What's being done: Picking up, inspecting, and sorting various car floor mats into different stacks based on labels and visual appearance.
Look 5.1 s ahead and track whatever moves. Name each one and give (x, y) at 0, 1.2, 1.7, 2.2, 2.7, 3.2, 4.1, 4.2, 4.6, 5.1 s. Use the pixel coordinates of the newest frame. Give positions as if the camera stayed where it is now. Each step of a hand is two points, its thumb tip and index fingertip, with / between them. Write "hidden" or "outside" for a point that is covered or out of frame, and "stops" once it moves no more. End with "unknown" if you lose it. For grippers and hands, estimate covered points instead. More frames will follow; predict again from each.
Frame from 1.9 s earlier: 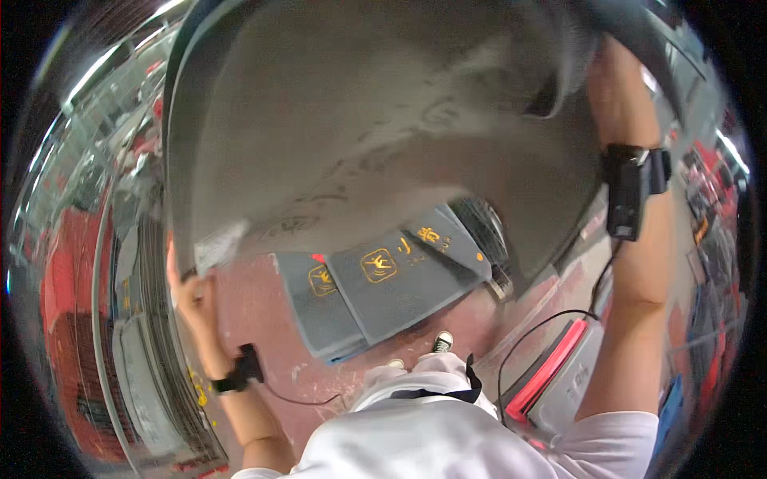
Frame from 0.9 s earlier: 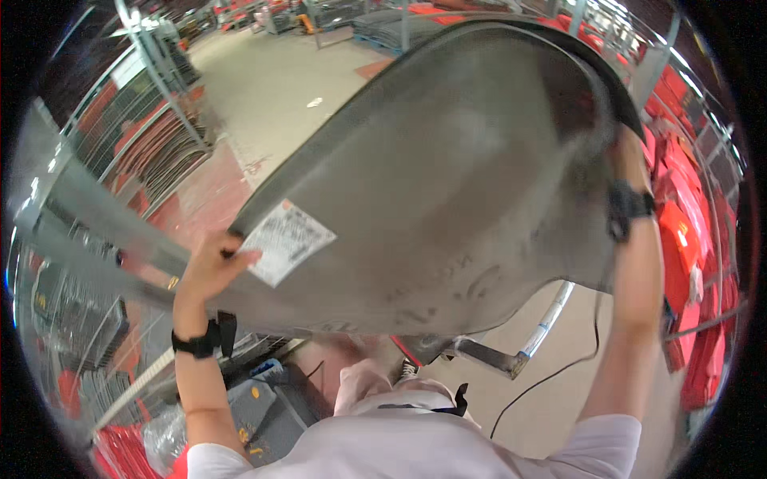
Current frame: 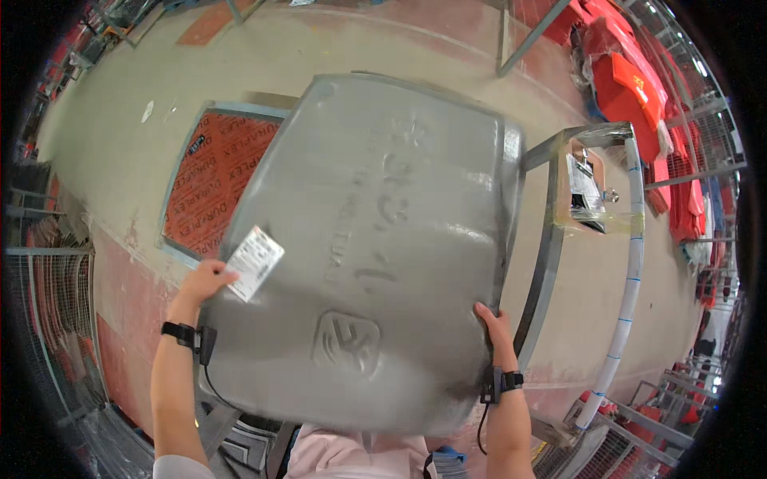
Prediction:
grey floor mats with square logo: (372, 251) (406, 235) (387, 252) (393, 241) (427, 231) (413, 230) (432, 245) stops
white shipping label: (254, 262) (322, 266) (244, 170) (293, 210) (293, 210) (293, 210) hidden hidden hidden hidden
left hand: (233, 277)/(230, 280) (304, 281)/(303, 285) (306, 298)/(314, 278) (306, 286)/(302, 258) (366, 313)/(363, 307) (349, 305)/(349, 295) (572, 374)/(571, 348) (592, 352)/(587, 327) (573, 334)/(563, 327) (590, 353)/(579, 359)
right hand: (476, 307)/(476, 306) (450, 291)/(468, 262) (274, 149)/(259, 149) (352, 190)/(339, 176) (408, 272)/(417, 242) (395, 299)/(405, 256) (592, 405)/(596, 389) (573, 425)/(574, 417) (585, 411)/(584, 408) (631, 364)/(628, 365)

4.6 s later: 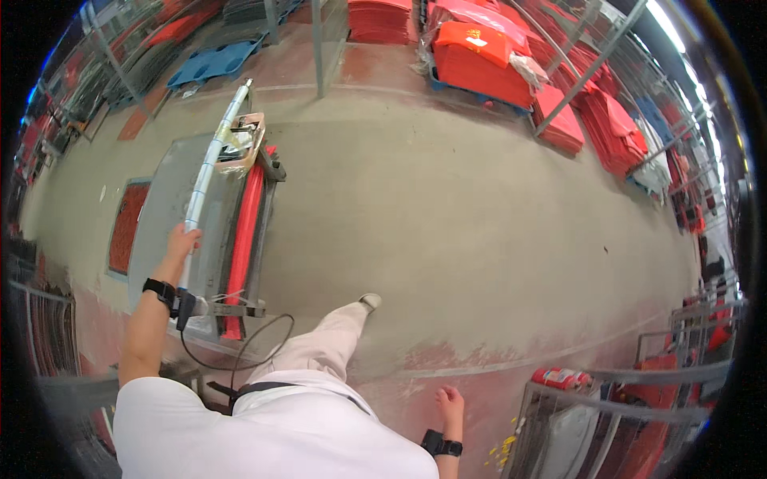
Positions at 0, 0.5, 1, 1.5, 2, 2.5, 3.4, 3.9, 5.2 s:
pair of shipping labels: (494, 42) (494, 42) (494, 42) (494, 42) (494, 42) (494, 42) (493, 21) outside outside
left hand: (197, 230)/(194, 228) (243, 257)/(231, 263) (388, 162)/(360, 152) (477, 198)/(464, 196) (429, 98)/(423, 101) (472, 35)/(472, 33) (491, 9)/(494, 12) outside outside
right hand: (442, 393)/(444, 390) (542, 320)/(541, 322) (570, 203)/(568, 206) (530, 124)/(526, 125) (525, 89)/(524, 92) (485, 44)/(484, 46) (499, 11)/(498, 11) outside outside

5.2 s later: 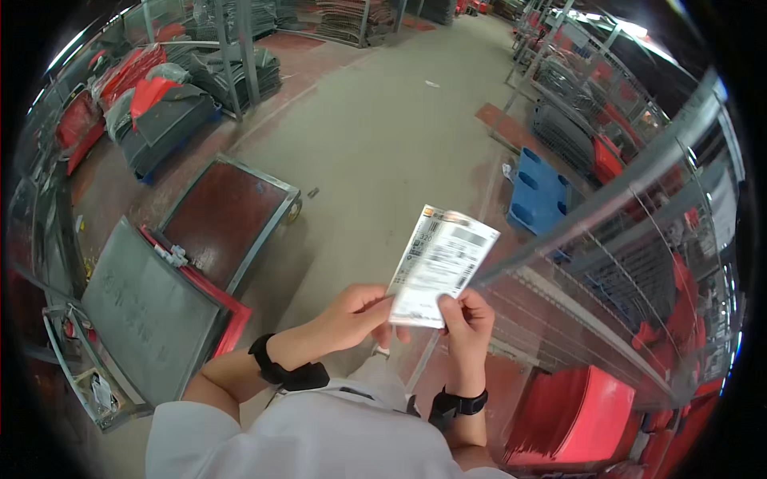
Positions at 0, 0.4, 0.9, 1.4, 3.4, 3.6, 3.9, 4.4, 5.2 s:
pair of shipping labels: (440, 267) (409, 122) (382, 64) hidden (412, 18) (428, 8) (429, 6) (420, 6) outside
left hand: (400, 301)/(409, 317) (404, 116)/(413, 128) (381, 60)/(381, 65) (317, 86)/(313, 90) (415, 15)/(414, 16) (429, 5)/(428, 6) (430, 3)/(428, 4) (421, 3)/(421, 4) outside
right hand: (447, 296)/(447, 309) (428, 124)/(427, 134) (471, 189)/(473, 198) (439, 55)/(439, 57) (463, 17)/(463, 19) (460, 17)/(461, 19) (455, 9)/(456, 10) (450, 5)/(451, 6) outside

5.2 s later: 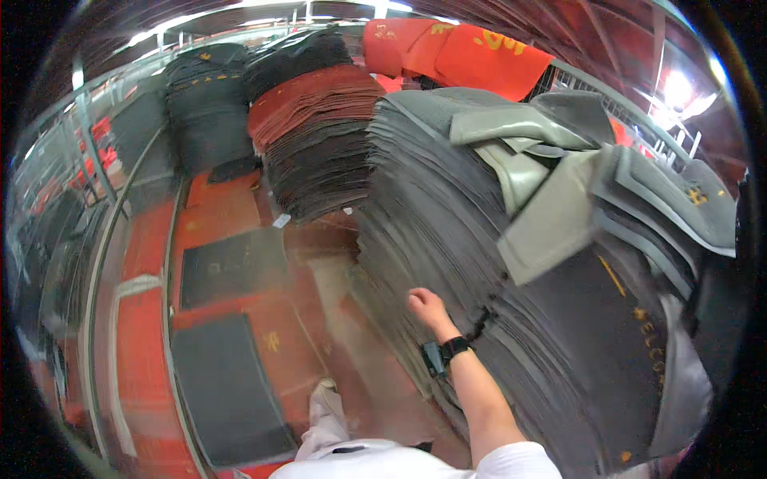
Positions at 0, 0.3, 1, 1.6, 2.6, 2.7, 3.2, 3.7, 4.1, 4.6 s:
pair of shipping labels: (247, 398) (257, 293) (369, 111) (385, 93) (377, 115) hidden hidden hidden hidden hidden
grey welcome home mat: (437, 108) (437, 108) (437, 108) (427, 104) (431, 121) (434, 137) (346, 222) (315, 213) (289, 204) (320, 215)
grey welcome home mat: hidden hidden hidden hidden (434, 52) (434, 52) (434, 52) (434, 52) (466, 59) (424, 36)
left hand: outside (249, 315)/(252, 323) (364, 108)/(369, 101) (356, 88)/(365, 78) (380, 104)/(386, 105) (380, 104)/(380, 108) (420, 98)/(432, 90) (464, 93)/(472, 92) (491, 77)/(493, 80) (449, 81)/(458, 77)
right hand: (415, 302)/(415, 298) (313, 260)/(314, 261) (364, 110)/(366, 109) (385, 102)/(391, 97) (376, 119)/(385, 111) (379, 128)/(387, 125) (286, 201)/(288, 209) (288, 199)/(279, 212) (271, 192)/(263, 202) (302, 207)/(296, 214)

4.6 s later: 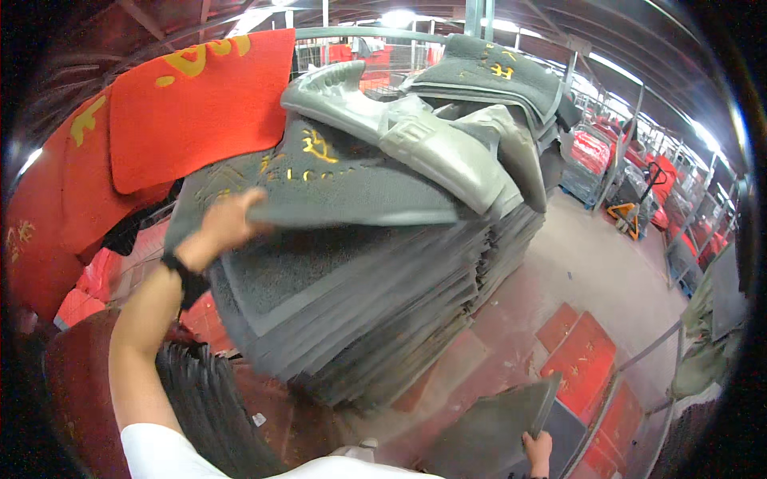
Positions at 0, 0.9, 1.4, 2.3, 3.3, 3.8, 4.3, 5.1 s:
grey welcome home mat: (491, 431) (528, 400) (553, 375) (609, 352) (628, 265) (665, 233) (679, 249) (722, 264)
grey welcome home mat: (318, 186) (291, 410) (503, 447) hidden (611, 288) (649, 262) (671, 247) (708, 269)
folded grey-green mat: (443, 156) (443, 156) (443, 156) (458, 147) (551, 159) hidden hidden hidden
left hand: (271, 225)/(258, 199) (188, 459)/(186, 448) (508, 458)/(489, 450) (485, 132)/(465, 116) (567, 236)/(567, 232) (528, 249)/(524, 249) (662, 249)/(664, 251) (724, 260)/(723, 261)
right hand: (527, 436)/(533, 436) (456, 231)/(468, 223) (521, 442)/(513, 419) (627, 368)/(628, 368) (649, 278)/(652, 280) (673, 249)/(677, 254) (680, 251)/(685, 257) (714, 276)/(714, 284)

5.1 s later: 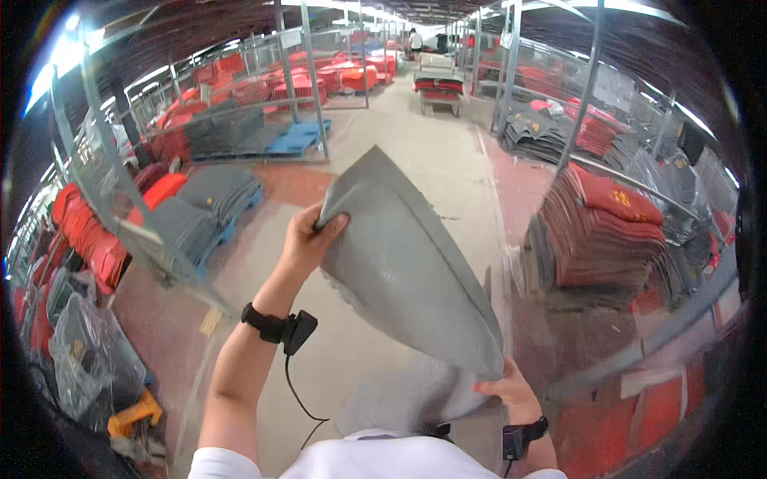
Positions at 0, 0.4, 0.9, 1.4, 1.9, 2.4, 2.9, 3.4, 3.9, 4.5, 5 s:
pair of shipping labels: hidden hidden hidden hidden hidden hidden (478, 52) (478, 47) (479, 42) (471, 36) (456, 42)
grey welcome home mat: (407, 263) (401, 117) (436, 83) (443, 64) (457, 54) (457, 49) (471, 53) (474, 46) (470, 45) (466, 41) (448, 46)
grey welcome home mat: (401, 401) (427, 183) (446, 111) (458, 80) (462, 68) (464, 60) (475, 53) (465, 43) (469, 44) (462, 41) hidden
left hand: (346, 205)/(345, 209) (361, 101)/(363, 97) (415, 69)/(418, 67) (429, 55)/(430, 54) (446, 46)/(446, 45) (449, 42)/(449, 43) (469, 53)/(470, 54) (475, 46)/(476, 45) (462, 47)/(461, 46) (461, 44)/(460, 45) (440, 46)/(438, 46)
right hand: (483, 381)/(485, 346) (459, 158)/(464, 149) (469, 101)/(475, 99) (468, 73)/(472, 73) (470, 64)/(470, 70) (470, 59)/(470, 60) (475, 52)/(474, 53) (481, 46)/(482, 44) (476, 43)/(477, 43) (469, 36)/(469, 36) (451, 43)/(451, 43)

